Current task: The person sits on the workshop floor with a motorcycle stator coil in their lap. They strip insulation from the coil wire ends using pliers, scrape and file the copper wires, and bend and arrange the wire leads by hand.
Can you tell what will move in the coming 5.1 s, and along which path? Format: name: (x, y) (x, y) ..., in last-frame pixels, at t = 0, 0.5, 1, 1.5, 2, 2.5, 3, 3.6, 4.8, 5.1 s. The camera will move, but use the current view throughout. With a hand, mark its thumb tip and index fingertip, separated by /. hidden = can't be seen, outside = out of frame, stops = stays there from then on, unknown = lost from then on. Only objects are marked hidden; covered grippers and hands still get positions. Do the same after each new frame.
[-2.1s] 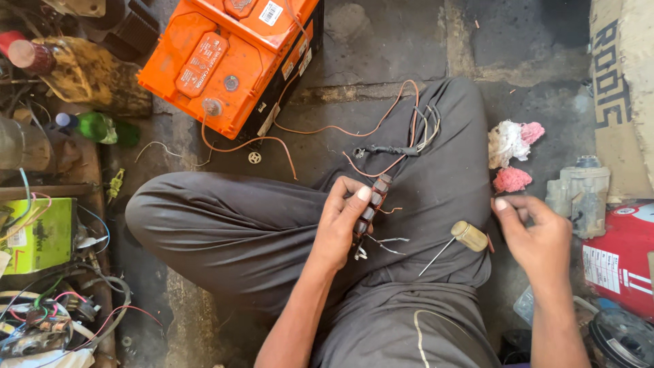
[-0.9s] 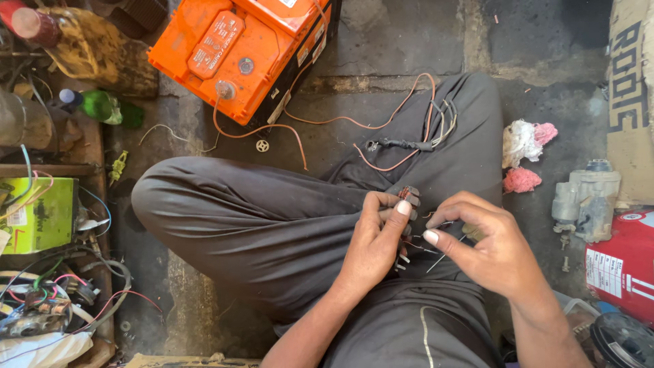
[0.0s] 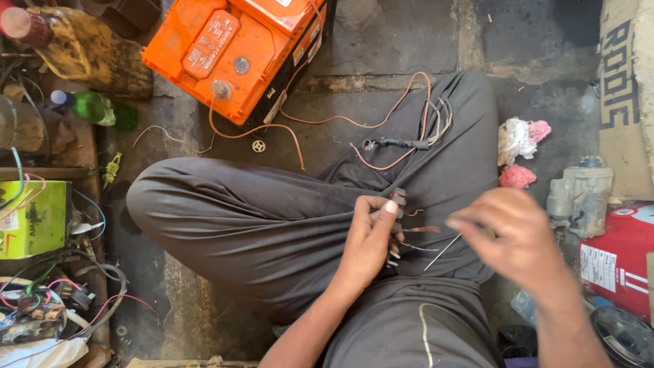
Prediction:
copper-wound stator coil: (395, 220) (397, 218) (394, 217) (396, 223) (393, 232) (384, 229) (388, 209) (385, 206) (389, 226) (399, 234)
pink-handled pliers: (517, 214) (517, 214) (517, 214) (517, 214) (517, 214) (507, 219) (503, 221) (560, 252) (516, 249) (515, 254)
left hand: (393, 206)/(391, 209) (395, 204)/(393, 207) (391, 203)/(389, 207) (400, 216)/(391, 211) (396, 239)/(390, 221) (390, 231)/(386, 216) (411, 250)/(407, 220) (417, 265)/(411, 228) (415, 292)/(414, 243) (424, 302)/(421, 240)
right hand: (457, 229)/(463, 221) (463, 243)/(475, 229) (443, 260)/(446, 247) (450, 234)/(450, 223) (413, 246)/(419, 236) (460, 216)/(469, 207) (488, 221)/(494, 206) (581, 292)/(549, 252) (547, 262)/(515, 230) (540, 266)/(520, 239)

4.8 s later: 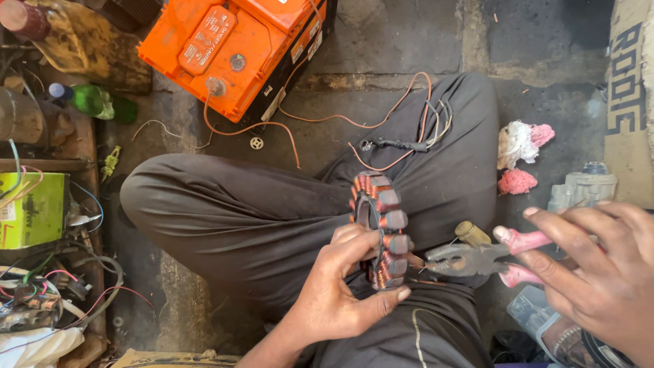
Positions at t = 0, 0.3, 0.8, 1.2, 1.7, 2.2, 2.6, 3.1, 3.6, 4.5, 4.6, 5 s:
copper-wound stator coil: (380, 229) (390, 237) (392, 239) (388, 240) (393, 247) (385, 241) (384, 238) (383, 232) (378, 222) (372, 178) (372, 180) (374, 192)
pink-handled pliers: (503, 259) (503, 263) (503, 265) (498, 275) (502, 283) (499, 270) (503, 256) (501, 258) (479, 236) (485, 206) (485, 213) (479, 228)
left hand: (403, 296)/(404, 247) (412, 306)/(413, 244) (413, 308)/(418, 247) (409, 319)/(412, 268) (399, 318)/(413, 270) (405, 319)/(413, 257) (409, 305)/(411, 246) (412, 288)/(411, 235) (388, 257)/(399, 228) (401, 250)/(402, 184) (401, 254)/(403, 190) (394, 271)/(397, 210)
right hand: (542, 270)/(510, 236) (534, 273)/(515, 245) (525, 271)/(513, 243) (516, 290)/(501, 256) (522, 291)/(507, 275) (513, 286)/(502, 255) (531, 269)/(512, 234) (516, 254)/(508, 228) (497, 240)/(489, 217) (497, 223)/(491, 201) (504, 230)/(493, 204) (511, 244)/(490, 230)

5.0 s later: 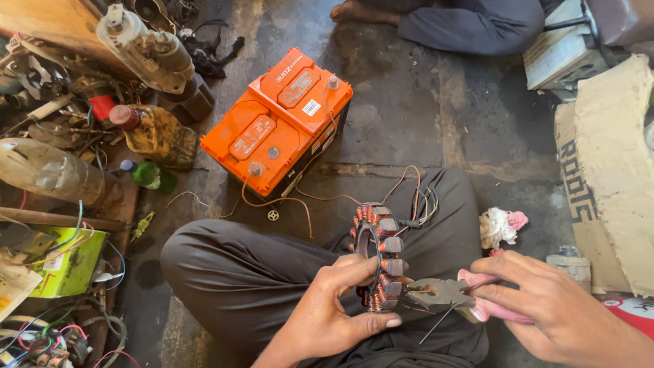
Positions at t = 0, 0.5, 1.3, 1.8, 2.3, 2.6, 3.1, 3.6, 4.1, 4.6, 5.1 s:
copper-wound stator coil: (378, 256) (378, 258) (374, 259) (349, 254) (360, 273) (375, 284) (386, 278) (386, 289) (378, 281) (365, 277) (368, 277)
pink-handled pliers: (470, 294) (470, 299) (468, 304) (507, 267) (451, 256) (445, 254) stops
left hand: (397, 328)/(398, 272) (391, 331)/(395, 272) (392, 322)/(396, 268) (363, 291)/(370, 255) (406, 315)/(389, 279) (429, 328)/(397, 296) (399, 304)/(402, 268) (393, 290)/(400, 278) (393, 304)/(391, 282) (361, 268)/(382, 268) (357, 266)/(384, 266)
right hand: (500, 313)/(480, 298) (504, 315)/(479, 300) (507, 320)/(473, 307) (542, 291)/(511, 276) (472, 294)/(467, 259) (447, 309)/(448, 284) (477, 274)/(486, 253) (436, 322)/(434, 296) (424, 309)/(424, 307) (412, 305)/(414, 278) (389, 291)/(393, 285)

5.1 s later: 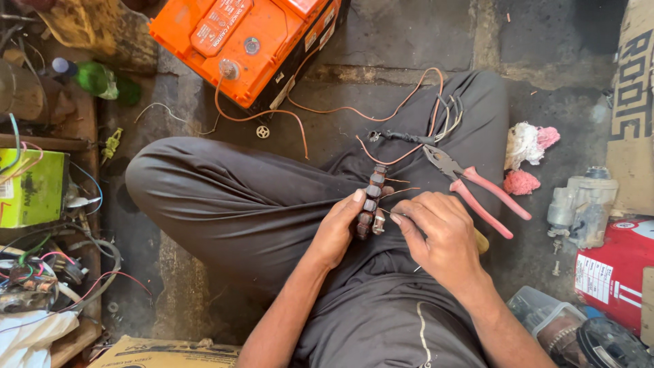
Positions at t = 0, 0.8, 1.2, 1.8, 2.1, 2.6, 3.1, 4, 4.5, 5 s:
copper-wound stator coil: (371, 201) (396, 199) (409, 201) (403, 211) (401, 214) (400, 209) (402, 214) (372, 233) stops
pink-handled pliers: (463, 179) (463, 179) (463, 179) (463, 179) (463, 179) (463, 179) (516, 179) (443, 193) stops
left hand: (359, 189)/(389, 189) (389, 209)/(408, 191) (407, 213)/(417, 196) (410, 218)/(417, 217) (409, 211)/(412, 218) (411, 219)/(419, 214) (406, 226)/(406, 223) (375, 220)/(376, 226) stops
right hand: (395, 218)/(400, 212) (416, 216)/(425, 209) (436, 203)/(442, 194) (431, 193)/(430, 188) (487, 147)/(487, 146) (477, 198)/(507, 174) (524, 221)/(505, 189) (468, 193)/(452, 176) (458, 196)/(444, 177) (458, 191)/(450, 175)

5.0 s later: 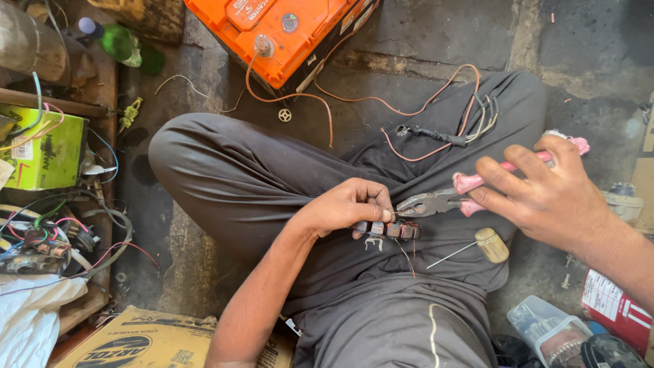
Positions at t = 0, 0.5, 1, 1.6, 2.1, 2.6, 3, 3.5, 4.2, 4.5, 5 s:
copper-wound stator coil: (388, 228) (388, 232) (387, 228) (384, 233) (381, 243) (393, 242) (402, 232) (400, 233) (400, 228) stops
pink-handled pliers: (465, 195) (463, 202) (470, 197) (475, 196) (468, 203) (519, 201) (460, 253) (449, 247) (447, 242) stops
left hand: (389, 215)/(387, 221) (388, 218)/(384, 223) (389, 213)/(383, 222) (392, 218)/(393, 228) (390, 232)/(385, 241) (404, 237)/(394, 239) (411, 226)/(417, 223) (414, 227)/(416, 222) (411, 220)/(413, 219) stops
right hand: (482, 195)/(476, 179) (470, 216)/(477, 196) (483, 204)/(495, 193) (486, 193)/(508, 177) (486, 190)/(488, 184) (517, 249)/(492, 212) (468, 310)/(442, 264) (453, 295)/(442, 275) (453, 286)/(432, 263) (452, 283)/(436, 263) (463, 267)/(459, 252)

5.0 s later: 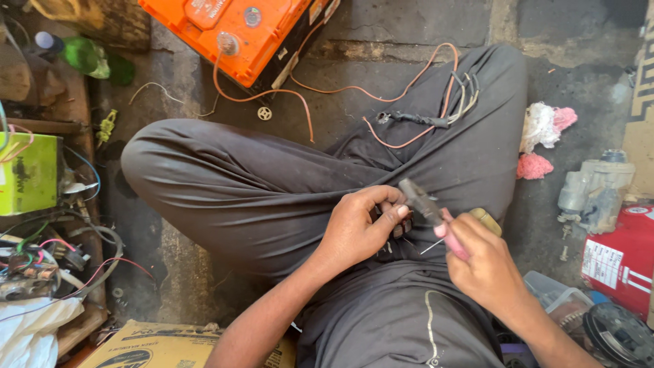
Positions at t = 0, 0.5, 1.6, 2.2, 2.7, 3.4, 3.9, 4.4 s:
copper-wound stator coil: (391, 217) (386, 212) (386, 220) (388, 213) (386, 220) (364, 233) stops
pink-handled pliers: (440, 225) (471, 218) (424, 225) (449, 219) (533, 155) hidden hidden hidden
left hand: (403, 209)/(405, 207) (395, 206)/(398, 205) (406, 228)/(394, 215) (388, 210)/(390, 210) (369, 190)/(373, 198) outside outside outside/(264, 347)
right hand: (459, 249)/(453, 235) (479, 265)/(458, 233) (452, 280)/(422, 256) (463, 263)/(441, 220) (513, 160)/(523, 165) unknown

